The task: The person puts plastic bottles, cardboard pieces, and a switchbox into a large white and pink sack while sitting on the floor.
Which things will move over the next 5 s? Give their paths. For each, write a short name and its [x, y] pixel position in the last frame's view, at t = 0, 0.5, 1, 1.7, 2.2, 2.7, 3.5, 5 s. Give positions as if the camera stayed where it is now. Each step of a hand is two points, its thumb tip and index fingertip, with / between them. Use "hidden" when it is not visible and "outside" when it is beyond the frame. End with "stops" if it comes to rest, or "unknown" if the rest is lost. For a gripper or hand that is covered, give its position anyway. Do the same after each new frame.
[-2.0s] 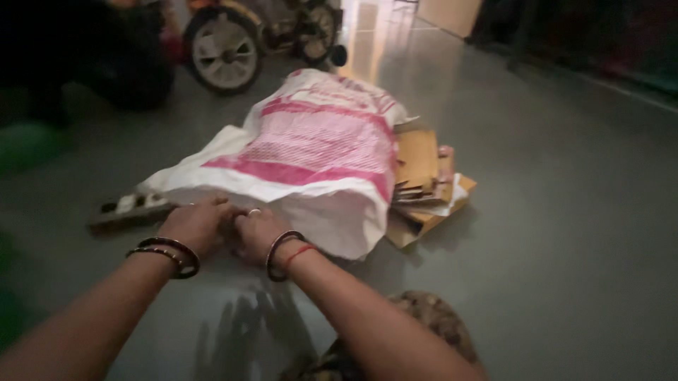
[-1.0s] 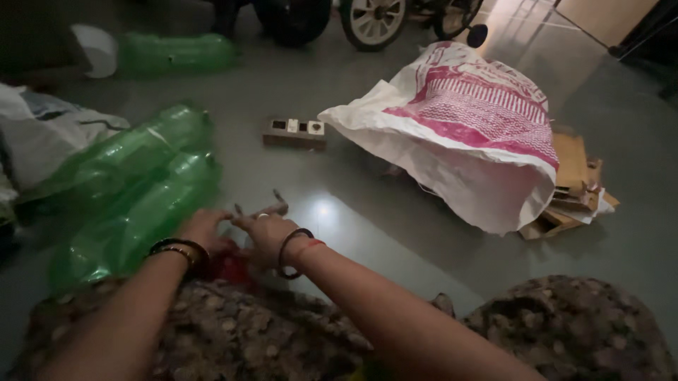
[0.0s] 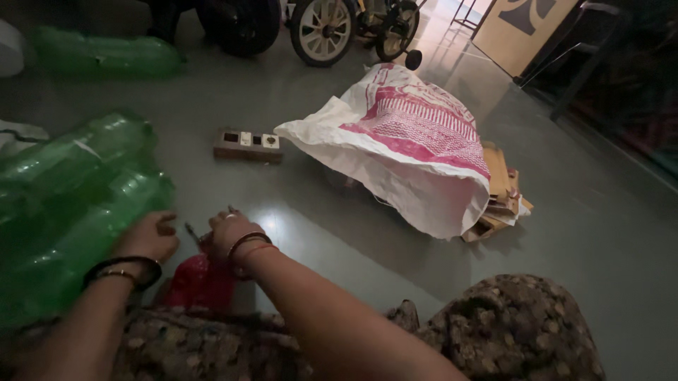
white and pink sack: [406, 148] [406, 148] [406, 148] [422, 145] [416, 149] [404, 150] stops
small metal handle: [206, 235] [253, 235] [355, 182] [378, 183] hidden hidden hidden hidden
brown switchbox with white switches: [248, 145] [248, 145] [248, 145] [248, 145] [248, 145] [248, 145] [248, 145] [287, 208]
left hand: [173, 241]/[170, 215] [228, 241]/[228, 206] [298, 221]/[298, 200] [386, 167]/[392, 138] [388, 177]/[396, 145] [342, 193]/[351, 171] [216, 205]/[215, 175] [257, 268]/[252, 206]
right hand: [204, 245]/[214, 228] [263, 243]/[262, 229] [355, 180]/[354, 189] [393, 171]/[393, 173] [416, 161]/[417, 158] [360, 186]/[358, 174] [254, 210]/[251, 192] [265, 250]/[259, 210]

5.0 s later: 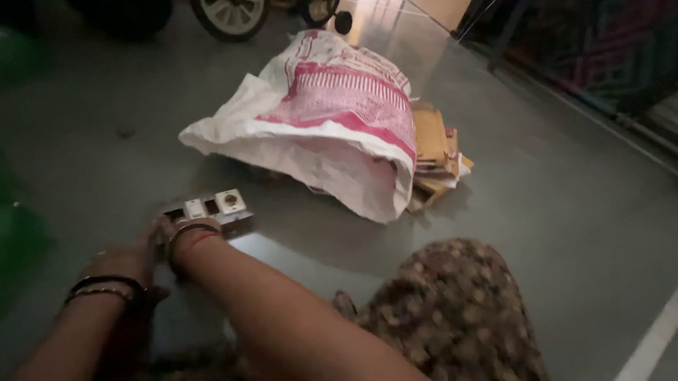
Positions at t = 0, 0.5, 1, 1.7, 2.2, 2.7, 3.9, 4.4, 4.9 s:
brown switchbox with white switches: [207, 214] [237, 243] [242, 249] [220, 244] [215, 235] [177, 231] [179, 214] [194, 220] [262, 176]
left hand: [166, 293]/[151, 222] [174, 295]/[185, 267] [179, 299]/[191, 267] [191, 309]/[173, 248] [188, 267]/[166, 246] [167, 257]/[159, 246] [138, 231]/[133, 243] [175, 228]/[171, 220] [262, 193]/[247, 185]
right hand: [175, 270]/[163, 226] [210, 294]/[198, 254] [205, 287]/[201, 255] [212, 292]/[210, 274] [213, 261]/[218, 257] [207, 249]/[236, 214] [204, 249]/[206, 208] [228, 225]/[234, 210] [297, 172]/[296, 163]

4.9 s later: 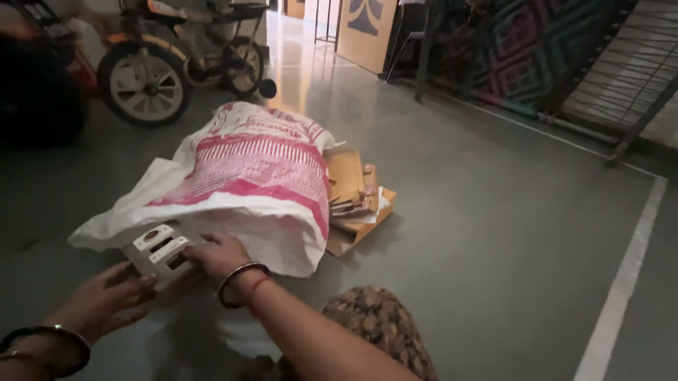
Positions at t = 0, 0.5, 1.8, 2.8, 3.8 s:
white and pink sack: [238, 188] [243, 183] [247, 181] [197, 201] [197, 201]
brown switchbox with white switches: [164, 255] [210, 227] [205, 205] stops
left hand: [150, 279]/[142, 270] [177, 248]/[189, 217] [148, 243]/[152, 202] outside outside
right hand: [185, 247]/[192, 235] [231, 210]/[228, 212] [147, 243]/[158, 228] outside outside

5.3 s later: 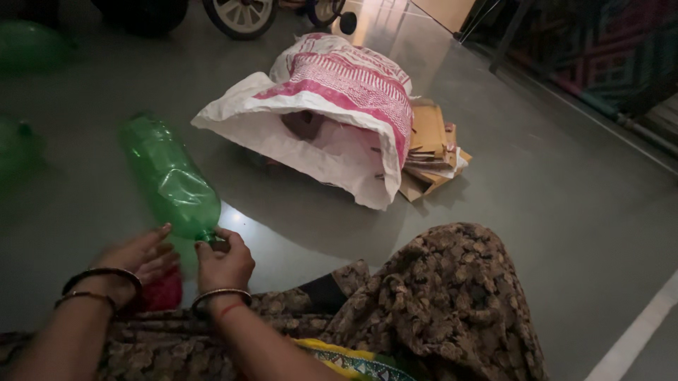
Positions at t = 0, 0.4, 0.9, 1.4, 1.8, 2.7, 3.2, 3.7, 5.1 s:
white and pink sack: [326, 111] [326, 111] [326, 111] [326, 111] [326, 111] [326, 111] [326, 111] [326, 111] [355, 112]
green plastic bottle: [173, 178] [144, 191] [116, 189] [136, 187] [131, 182] [92, 193] [216, 165] [305, 182] [339, 123]
left hand: [168, 224]/[170, 240] [160, 207]/[170, 221] [149, 205]/[157, 213] [158, 206]/[168, 215] [130, 194]/[167, 200] [125, 198]/[133, 204] [234, 180]/[213, 176] [282, 177]/[262, 152] [303, 128]/[312, 103]
right hand: [198, 243]/[215, 231] [202, 251]/[209, 241] [211, 253]/[216, 233] [195, 244]/[189, 244] [199, 255]/[190, 250] [190, 257]/[204, 217] [236, 189]/[257, 164] [331, 177]/[326, 163] [334, 125]/[345, 119]

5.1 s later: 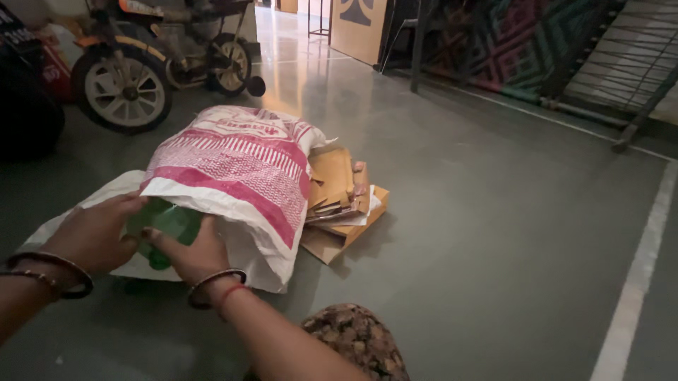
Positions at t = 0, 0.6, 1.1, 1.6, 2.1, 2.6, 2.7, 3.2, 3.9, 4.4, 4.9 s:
white and pink sack: [217, 193] [202, 202] [214, 198] [218, 195] [220, 197] [220, 200] [219, 198] [219, 197] stops
left hand: [132, 238]/[144, 202] [139, 242]/[139, 218] [137, 223]/[128, 208] [130, 230]/[124, 218] [129, 231]/[127, 220] [128, 231]/[130, 222] [129, 231]/[132, 223] [125, 232]/[127, 224] [58, 279]/[83, 260] outside outside
right hand: [148, 234]/[187, 212] [143, 219]/[163, 210] [145, 220]/[150, 214] [162, 211]/[166, 205] [148, 225]/[151, 215] [159, 226]/[159, 218] [161, 230]/[159, 221] [164, 225]/[161, 217] [83, 294]/[60, 278] outside outside

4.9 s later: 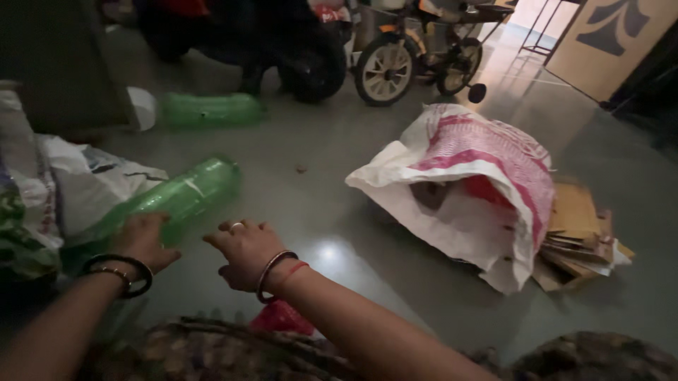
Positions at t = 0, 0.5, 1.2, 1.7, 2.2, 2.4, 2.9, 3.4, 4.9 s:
green plastic bottle: [164, 206] [171, 205] [240, 198] [342, 188] [320, 178] [310, 188] [292, 191] [307, 229] [284, 259]
left hand: [177, 255]/[164, 217] [136, 257]/[114, 216] [220, 229]/[221, 237] [298, 253]/[303, 253] [289, 249]/[289, 220] [286, 246]/[285, 216] [284, 238]/[272, 220] [275, 246]/[286, 218] [260, 221]/[268, 219]
right hand: [223, 273]/[205, 236] [156, 278]/[134, 230] [235, 244]/[247, 207] [328, 208]/[352, 201] [295, 245]/[345, 196] [290, 257]/[344, 205] [286, 249]/[335, 199] [327, 217]/[338, 219] [274, 255]/[305, 200]

